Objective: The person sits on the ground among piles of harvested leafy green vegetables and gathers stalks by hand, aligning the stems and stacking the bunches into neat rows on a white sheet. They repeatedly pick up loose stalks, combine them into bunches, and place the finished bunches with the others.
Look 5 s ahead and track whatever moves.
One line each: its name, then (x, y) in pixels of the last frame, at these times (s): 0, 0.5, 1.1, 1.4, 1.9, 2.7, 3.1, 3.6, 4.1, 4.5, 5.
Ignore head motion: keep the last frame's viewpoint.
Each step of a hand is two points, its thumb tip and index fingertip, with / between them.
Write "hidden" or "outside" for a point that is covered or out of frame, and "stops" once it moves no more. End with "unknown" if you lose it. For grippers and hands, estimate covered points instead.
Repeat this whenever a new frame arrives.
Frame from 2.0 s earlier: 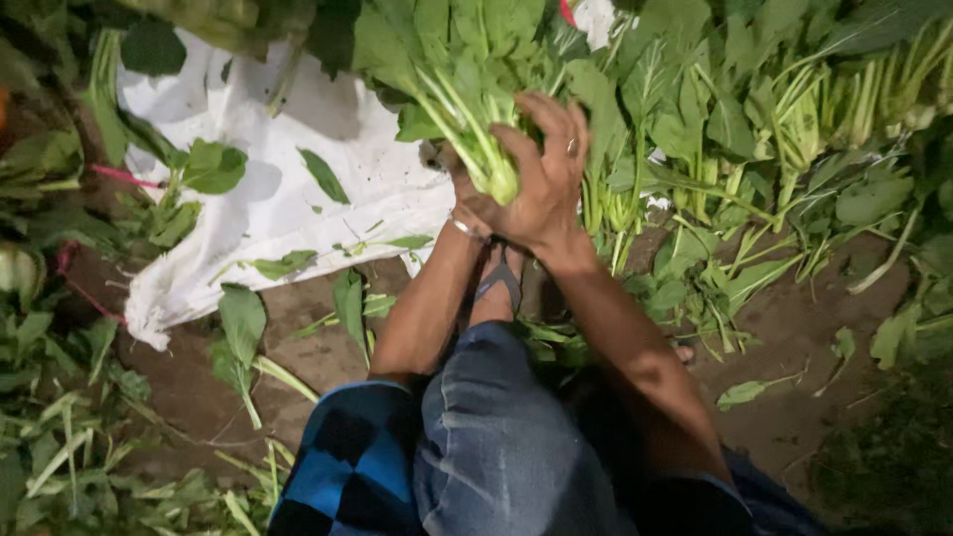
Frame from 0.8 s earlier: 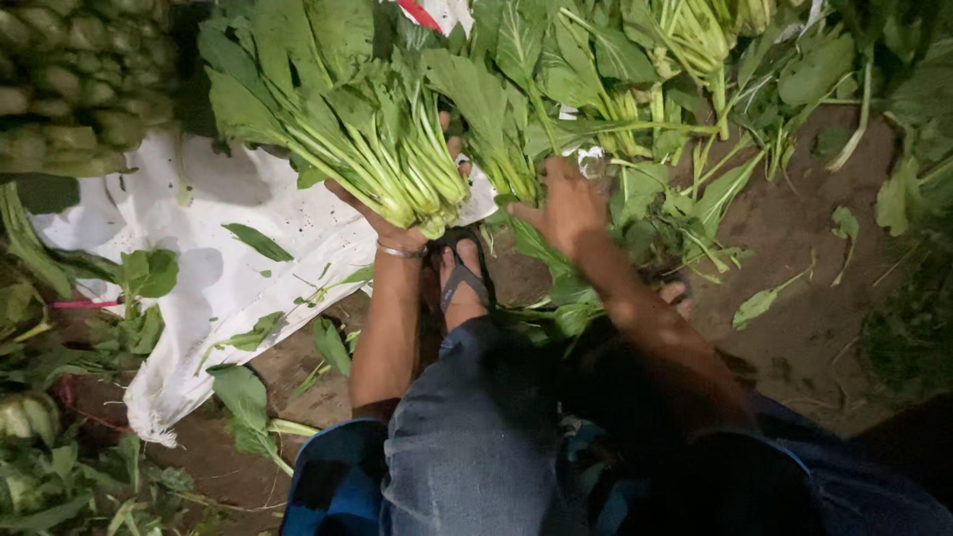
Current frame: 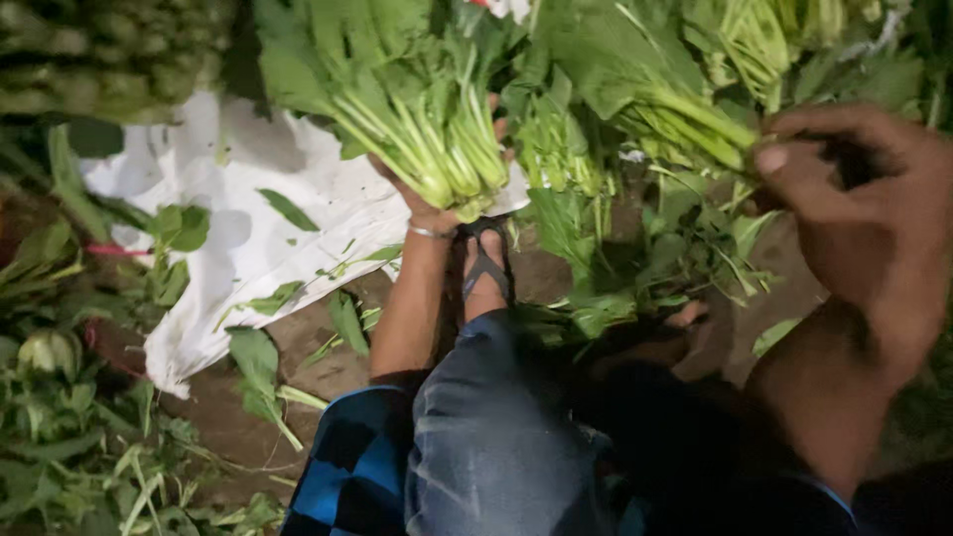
bunch of leafy greens: (399, 97) (392, 103) (396, 69) (348, 78) (390, 236) (631, 310) (635, 338) (604, 314) (618, 342) (664, 331) (896, 267)
leafy green stalk: (648, 82) (432, 63) hidden hidden hidden hidden hidden hidden hidden hidden hidden
left hand: (365, 157)/(455, 92) (357, 162)/(454, 90) (437, 138)/(467, 120) (460, 150)/(455, 126) (466, 261)/(469, 238) (677, 295)/(680, 276) (693, 331)/(695, 313) (669, 323)/(669, 305) (685, 337)/(685, 319) (683, 335)/(684, 317) (805, 314)/(793, 328)
right hand: (767, 141)/(770, 123) (484, 173)/(494, 158) (406, 106)/(502, 42) (409, 148)/(457, 30) (465, 279)/(465, 214) (627, 318)/(634, 309) (631, 334)/(627, 326) (630, 300)/(623, 287) (663, 334)/(649, 316) (686, 335)/(661, 318) (852, 345)/(789, 289)

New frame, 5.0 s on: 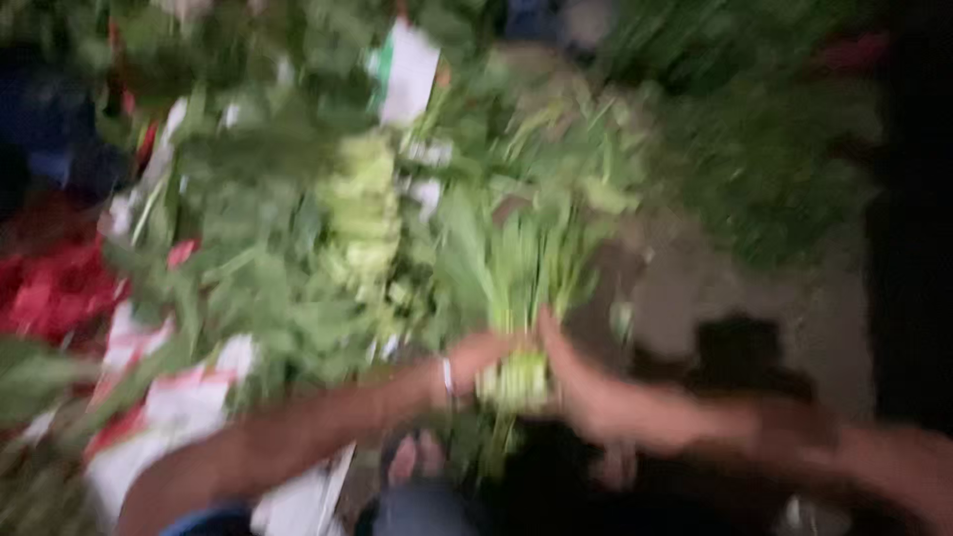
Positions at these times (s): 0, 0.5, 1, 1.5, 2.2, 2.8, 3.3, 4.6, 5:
bunch of leafy greens: (518, 275) (271, 157) (89, 426) outside (14, 484) outside (3, 474) (90, 361) (111, 353)
left hand: (523, 334)/(544, 341) (301, 173)/(327, 173) (162, 448)/(203, 375) (66, 512)/(97, 421) (101, 441)/(140, 382) (143, 417)/(172, 365) (125, 428)/(152, 381) (207, 365)/(234, 321) (218, 340)/(240, 313)
right hand: (521, 335)/(519, 327) (305, 143)/(298, 179) (143, 463)/(201, 367) outside/(31, 432) (203, 407)/(173, 386) (205, 404)/(184, 387) (176, 402)/(181, 386) (237, 267)/(252, 290) (203, 384)/(258, 306)

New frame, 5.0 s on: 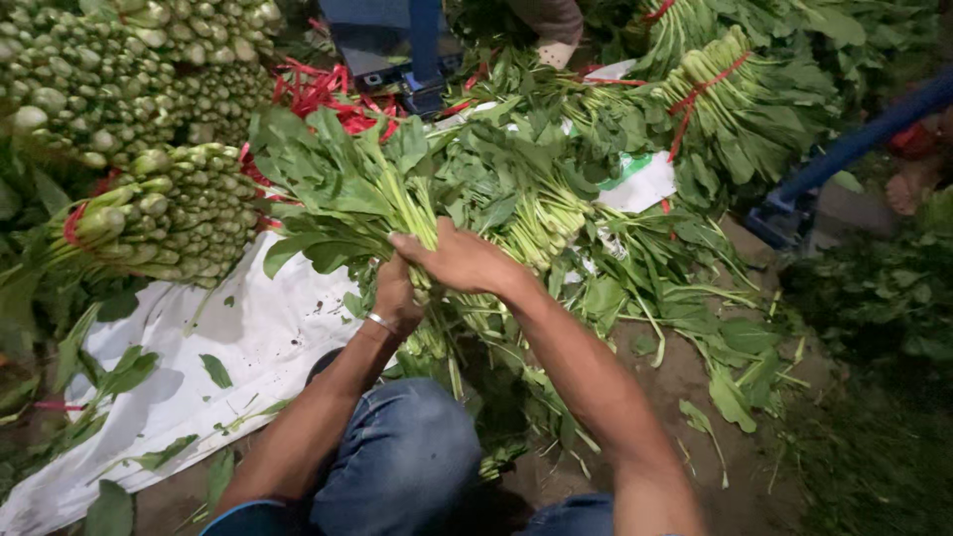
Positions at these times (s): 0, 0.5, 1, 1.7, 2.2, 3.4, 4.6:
bunch of leafy greens: (365, 194) (319, 173) (415, 155) (398, 210) (343, 203) (369, 208) (373, 206)
left hand: (403, 240)/(425, 238) (372, 226)/(393, 221) (461, 200)/(481, 203) (431, 279)/(442, 280) (388, 259)/(407, 257) (412, 267)/(424, 275) (415, 261)/(431, 261)
right hand: (396, 241)/(447, 237) (347, 216)/(396, 191) (435, 159)/(476, 149) (408, 241)/(456, 225) (367, 235)/(413, 209) (401, 243)/(443, 223) (402, 242)/(438, 220)

